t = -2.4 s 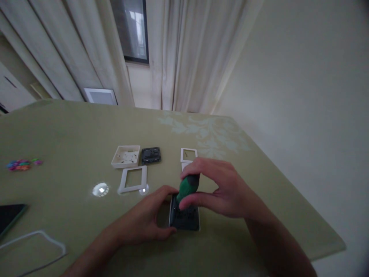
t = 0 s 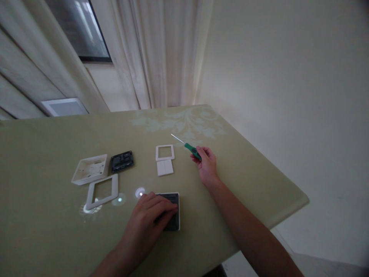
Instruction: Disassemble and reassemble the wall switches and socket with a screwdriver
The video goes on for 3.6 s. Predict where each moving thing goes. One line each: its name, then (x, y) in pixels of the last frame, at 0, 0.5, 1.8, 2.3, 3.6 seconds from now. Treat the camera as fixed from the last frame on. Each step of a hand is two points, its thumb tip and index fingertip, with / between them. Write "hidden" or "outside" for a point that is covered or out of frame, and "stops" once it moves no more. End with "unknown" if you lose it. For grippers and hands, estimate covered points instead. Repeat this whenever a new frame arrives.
green-handled screwdriver: (189, 147) (190, 147) (184, 155) (141, 177) (138, 180)
switch box with dark mechanism: (168, 212) (169, 211) (157, 206) (155, 216) (155, 218)
left hand: (173, 207)/(177, 211) (174, 209)/(176, 213) (156, 202)/(157, 194) (153, 193)/(156, 192) (153, 193)/(155, 192)
right hand: (196, 146)/(200, 150) (197, 146)/(200, 151) (190, 115)/(190, 124) (128, 154)/(135, 161) (126, 159)/(133, 165)

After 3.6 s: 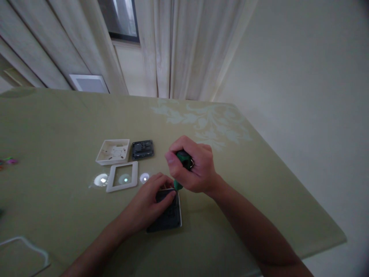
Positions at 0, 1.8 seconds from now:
green-handled screwdriver: (179, 182) (176, 192)
right hand: (167, 156)/(171, 163) (172, 205)/(154, 180)

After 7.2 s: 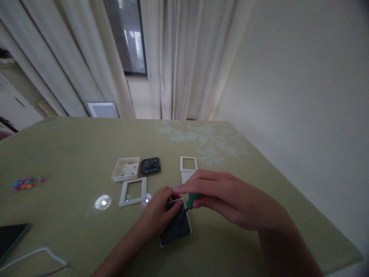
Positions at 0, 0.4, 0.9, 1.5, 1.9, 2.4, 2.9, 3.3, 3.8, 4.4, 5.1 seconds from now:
green-handled screwdriver: (192, 202) (207, 184) (214, 159) (213, 159) (210, 158) (208, 158) (206, 158) (204, 158) (207, 157) (210, 158) (209, 160)
switch box with dark mechanism: (175, 223) (177, 225) (192, 238) stops
white switch rocker: (184, 177) (184, 177) (186, 179) (171, 200) (178, 230) (179, 229) (182, 230) (183, 233) (182, 237) stops
white switch rocker: (191, 177) (191, 177) (191, 177) (191, 177) (191, 177) (191, 177) (191, 177) (191, 177) (191, 177) (189, 200) (189, 229)
left hand: (180, 200)/(179, 202) (182, 199)/(180, 202) (186, 187)/(189, 180) (177, 207)/(173, 195) (179, 236)/(181, 220) (182, 236)/(182, 222) (182, 239)/(184, 223) (184, 243)/(187, 225) (191, 195)/(192, 192) (192, 208)/(195, 194) (192, 239)/(190, 228)
right hand: (193, 203)/(174, 196) (206, 165)/(207, 155) (219, 162)/(215, 165) (212, 163)/(214, 161) (212, 160)/(210, 158) (210, 160)/(208, 158) (208, 161)/(205, 159) (207, 161)/(204, 158) (210, 160)/(206, 159) (212, 162)/(212, 161) (210, 163)/(211, 163)

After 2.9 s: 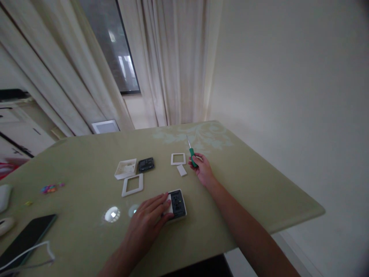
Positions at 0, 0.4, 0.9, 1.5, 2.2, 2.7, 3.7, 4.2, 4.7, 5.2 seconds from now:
switch box with dark mechanism: (175, 205) (175, 205) (175, 205) (175, 205) (175, 205) (175, 205) (175, 205) (175, 205) (175, 205) (183, 198)
white switch rocker: (182, 170) (182, 170) (182, 170) (177, 185) (178, 207) (179, 207) (177, 208) (177, 208) hidden hidden
thin white switch frame: (178, 158) (178, 158) (178, 158) (178, 158) (178, 158) (178, 158) (178, 158) (180, 164) (174, 208) (183, 196)
left hand: (170, 212)/(172, 202) (170, 213)/(174, 202) (178, 181)/(180, 180) (178, 189)/(180, 178) (178, 212)/(177, 205) (178, 213)/(181, 209) (178, 169)/(179, 165) (182, 170)/(180, 160) (173, 222)/(180, 197) (185, 207)/(188, 185)

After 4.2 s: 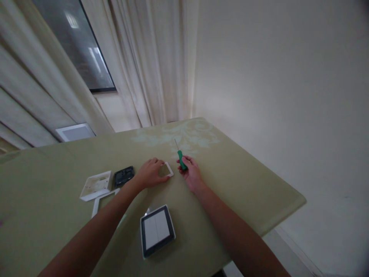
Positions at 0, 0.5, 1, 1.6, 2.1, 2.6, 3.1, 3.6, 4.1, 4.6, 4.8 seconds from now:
green-handled screwdriver: (180, 155) (179, 155) (182, 154) (191, 148) (151, 179) (166, 166) (161, 169) (166, 166) (167, 165) (161, 187) (152, 199)
switch box with dark mechanism: (157, 231) (157, 231) (169, 213) (188, 185) (199, 169) stops
thin white switch frame: (165, 170) (159, 229) (169, 210) (187, 184) (198, 167) stops
white socket back box: (96, 185) (96, 185) (96, 185) (96, 185) (98, 183) (151, 223) (150, 223) (147, 231) stops
black and white socket module: (123, 176) (123, 176) (123, 176) (123, 176) (123, 176) (123, 176) (123, 176) (130, 177) (140, 208) (139, 212) (140, 218)
left hand: (168, 176)/(165, 165) (158, 246)/(165, 212) (173, 221)/(175, 194) (184, 183)/(181, 159) (97, 192)/(95, 196) (144, 231)/(148, 224) (150, 260)/(155, 206) (133, 182)/(134, 171) (136, 193)/(146, 188) (130, 200)/(144, 196) (129, 201)/(145, 200)
right hand: (181, 157)/(183, 158) (182, 156)/(180, 156) (185, 153)/(183, 154) (189, 156)/(194, 148) (156, 185)/(157, 178) (169, 169)/(171, 166) (164, 173)/(165, 171) (169, 168)/(170, 166) (171, 167)/(171, 166) (148, 215)/(150, 187) (146, 249)/(140, 195)

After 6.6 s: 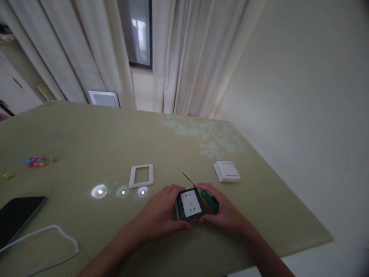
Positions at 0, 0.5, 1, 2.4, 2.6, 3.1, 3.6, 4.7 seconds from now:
green-handled screwdriver: (205, 195) (205, 195) (205, 196) (205, 200) (204, 200) (203, 203) (200, 212) (215, 162)
white socket back box: (188, 218) (188, 216) (190, 216) (190, 219) (190, 220) (189, 221) (187, 194) (191, 201)
black and white socket module: (190, 204) (191, 203) (191, 203) (189, 205) (189, 206) (189, 207) (186, 211) (202, 170)
left hand: (188, 228)/(187, 195) (186, 225)/(188, 192) (185, 221)/(187, 192) (185, 226)/(188, 195) (185, 226)/(188, 195) (185, 225)/(189, 195) (185, 201)/(187, 195) (178, 199)/(184, 187)
right hand: (198, 223)/(196, 187) (198, 216)/(196, 186) (196, 222)/(196, 186) (194, 224)/(195, 190) (195, 226)/(195, 191) (193, 228)/(195, 194) (193, 227)/(192, 202) (207, 165)/(208, 159)

